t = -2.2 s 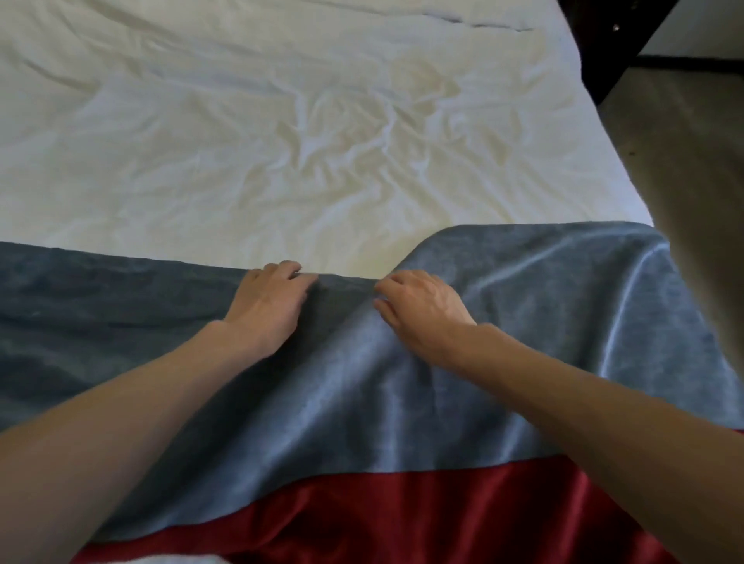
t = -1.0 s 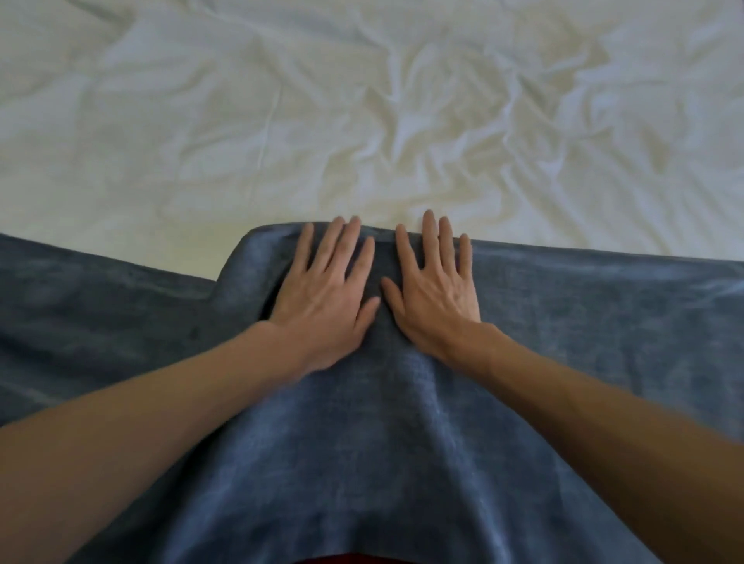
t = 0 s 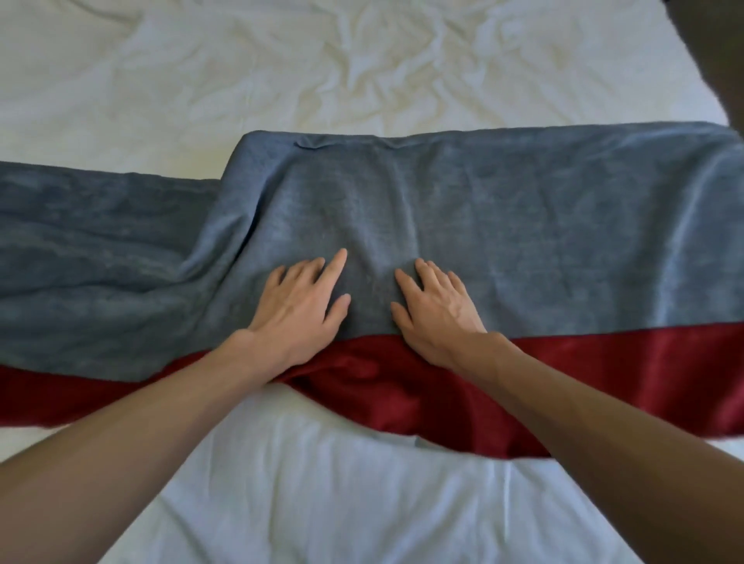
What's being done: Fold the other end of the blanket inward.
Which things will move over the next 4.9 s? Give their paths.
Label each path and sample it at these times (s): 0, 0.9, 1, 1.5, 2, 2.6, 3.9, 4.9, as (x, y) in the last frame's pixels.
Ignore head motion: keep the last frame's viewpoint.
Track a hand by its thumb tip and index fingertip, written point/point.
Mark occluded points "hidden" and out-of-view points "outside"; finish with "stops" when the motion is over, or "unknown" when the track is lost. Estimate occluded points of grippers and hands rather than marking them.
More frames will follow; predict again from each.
grey-blue blanket with red stripe: (372, 273) (291, 283) (288, 285) (271, 316) (232, 332) (89, 309) (160, 276) (122, 255)
left hand: (347, 293)/(339, 247) (250, 381)/(261, 361) (241, 383)/(254, 378) (217, 491)/(213, 492) (195, 481)/(196, 479) (54, 363)/(62, 313) (104, 182)/(112, 171) (113, 192)/(104, 154)
right hand: (393, 302)/(400, 269) (330, 403)/(325, 391) (333, 409)/(327, 407) (322, 496)/(305, 491) (275, 479)/(288, 475) (144, 353)/(167, 331) (205, 185)/(201, 179) (142, 179)/(163, 140)

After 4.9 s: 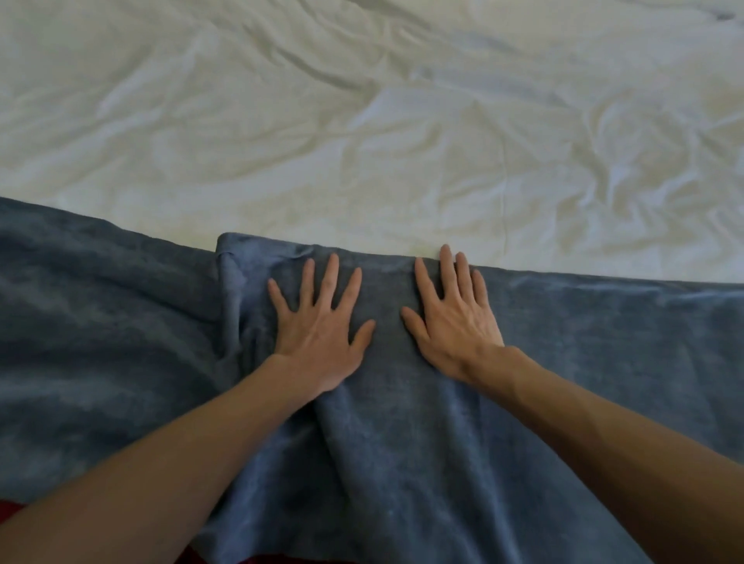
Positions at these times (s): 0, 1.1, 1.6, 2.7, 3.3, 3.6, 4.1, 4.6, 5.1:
grey-blue blanket with red stripe: (389, 407) (413, 365) (424, 346) (417, 346) (399, 333) (391, 336) (384, 332) stops
left hand: (373, 319)/(354, 264) outside/(389, 537) outside outside outside outside outside outside outside
right hand: (404, 304)/(422, 255) outside outside outside outside outside outside outside outside/(117, 536)

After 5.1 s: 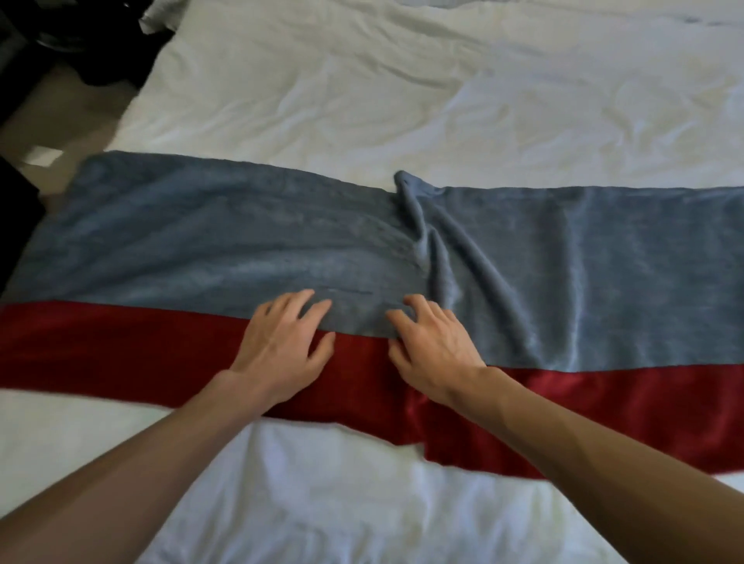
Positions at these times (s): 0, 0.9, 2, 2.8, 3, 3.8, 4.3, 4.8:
grey-blue blanket with red stripe: (442, 297) (442, 297) (327, 311) (321, 294) (319, 287) (340, 282) (328, 295) (337, 292)
left hand: (331, 337)/(321, 310) (297, 201)/(303, 187) (250, 166)/(254, 159) (298, 230)/(296, 198) (298, 290)/(296, 244) (228, 400)/(231, 393) (183, 438)/(193, 412) (197, 394)/(212, 340)
right hand: (393, 338)/(394, 319) (351, 225)/(354, 217) (292, 180)/(292, 163) (317, 238)/(326, 212) (337, 300)/(333, 258) (288, 396)/(288, 398) (218, 433)/(237, 433) (226, 405)/(251, 352)

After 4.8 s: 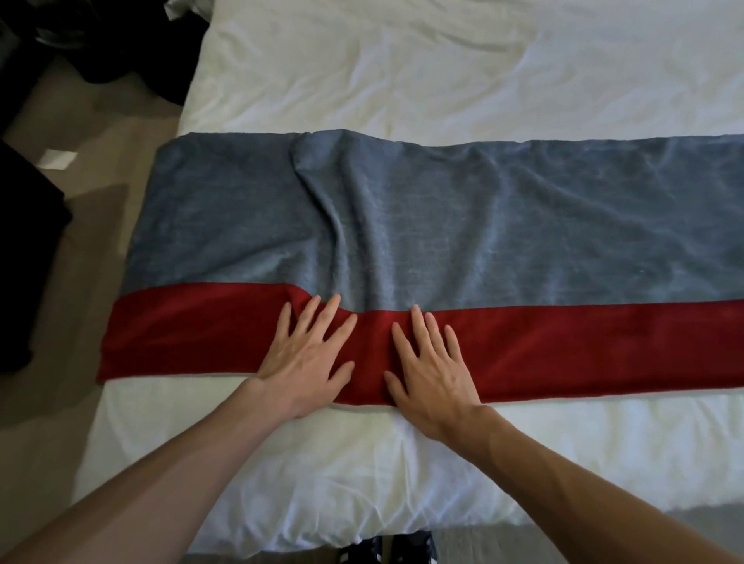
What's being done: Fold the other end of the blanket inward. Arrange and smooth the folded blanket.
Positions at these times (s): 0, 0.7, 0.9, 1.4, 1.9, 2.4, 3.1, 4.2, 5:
grey-blue blanket with red stripe: (430, 262) (413, 265) (413, 265) (413, 265) (328, 284) (319, 282) (373, 268) (370, 267) (378, 265)
left hand: (352, 361)/(353, 310) (236, 247)/(230, 208) (215, 226)/(212, 187) (221, 159)/(227, 134) (186, 154)/(191, 151) (186, 164)/(177, 139) (196, 309)/(197, 270) (155, 380)/(167, 345) (192, 368)/(193, 321)
right hand: (384, 369)/(396, 317) (273, 251)/(280, 206) (245, 221)/(251, 181) (260, 169)/(253, 140) (242, 157)/(230, 141) (218, 168)/(207, 139) (218, 306)/(232, 272) (179, 362)/(203, 351) (194, 353)/(225, 309)

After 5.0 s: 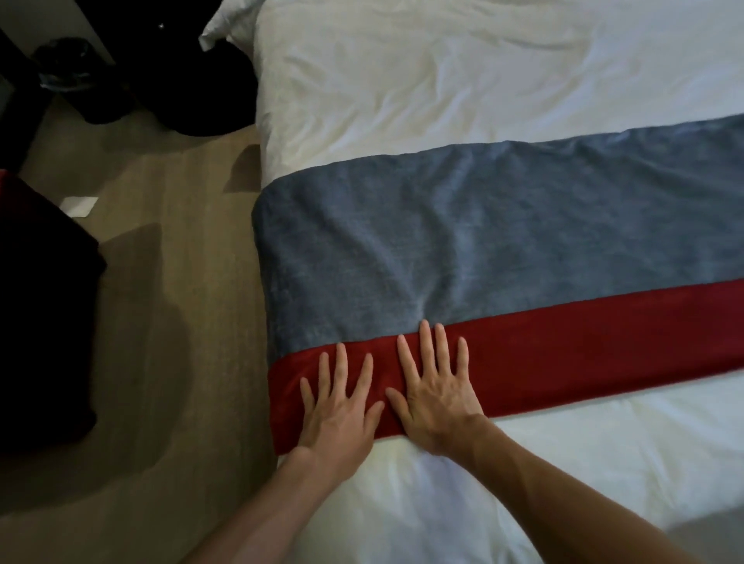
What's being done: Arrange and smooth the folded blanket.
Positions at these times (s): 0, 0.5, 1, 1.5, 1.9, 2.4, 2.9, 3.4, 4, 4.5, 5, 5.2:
grey-blue blanket with red stripe: (506, 267) (548, 260) (548, 260) (548, 260) (548, 260) (549, 242) (554, 235) (547, 240) (558, 241) stops
left hand: (382, 399)/(368, 351) (380, 396)/(379, 337) (375, 353)/(388, 320) (388, 251)/(406, 230) (387, 211)/(411, 195) (371, 165)/(360, 165) (343, 176)/(329, 173) (352, 217)/(379, 187) (358, 243)/(392, 215) (453, 402)/(480, 357) (455, 413)/(480, 358) (457, 414)/(484, 357)
right hand: (387, 383)/(404, 333) (387, 379)/(405, 330) (390, 370)/(408, 328) (425, 374)/(445, 342) (396, 414)/(450, 392) (400, 436)/(426, 440) (349, 444)/(386, 447) (371, 350)/(419, 364) (378, 351)/(429, 381) (424, 474)/(462, 429) (514, 431)/(511, 376) (524, 418)/(512, 388)

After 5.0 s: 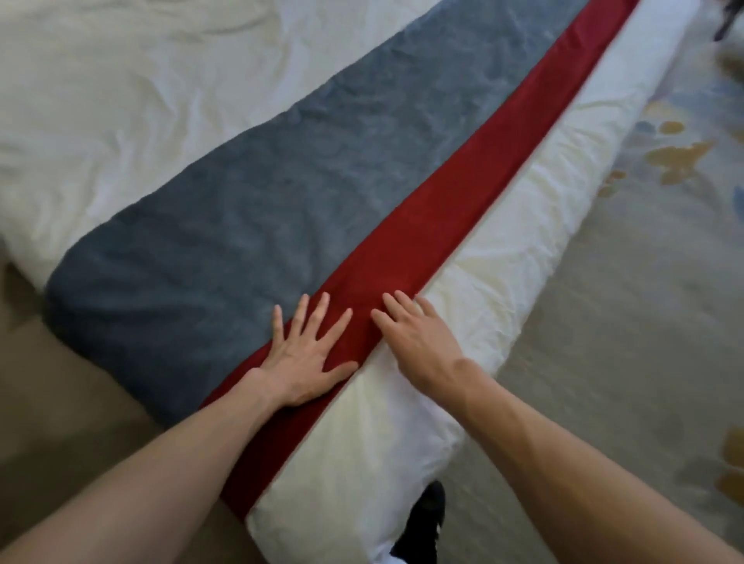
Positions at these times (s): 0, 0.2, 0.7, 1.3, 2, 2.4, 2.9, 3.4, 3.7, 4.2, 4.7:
grey-blue blanket with red stripe: (343, 186) (343, 186) (365, 185) (372, 195) (387, 176) (421, 152) (428, 143) (464, 112) (355, 199) stops
left hand: (354, 360)/(346, 305) (356, 359)/(347, 303) (382, 336)/(354, 305) (389, 363)/(397, 353) (470, 253)/(460, 252) (495, 236)/(500, 229) (549, 198)/(510, 177) (567, 153)/(545, 133) (589, 129)/(568, 110) (602, 94)/(577, 82) (612, 84)/(589, 72)
right hand: (399, 339)/(373, 303) (400, 325)/(381, 310) (410, 323)/(383, 309) (458, 298)/(440, 299) (497, 225)/(486, 221) (546, 200)/(530, 192) (550, 188)/(523, 165) (572, 142)/(542, 133) (588, 120)/(565, 107) (595, 64)/(579, 52) (612, 62)/(597, 50)

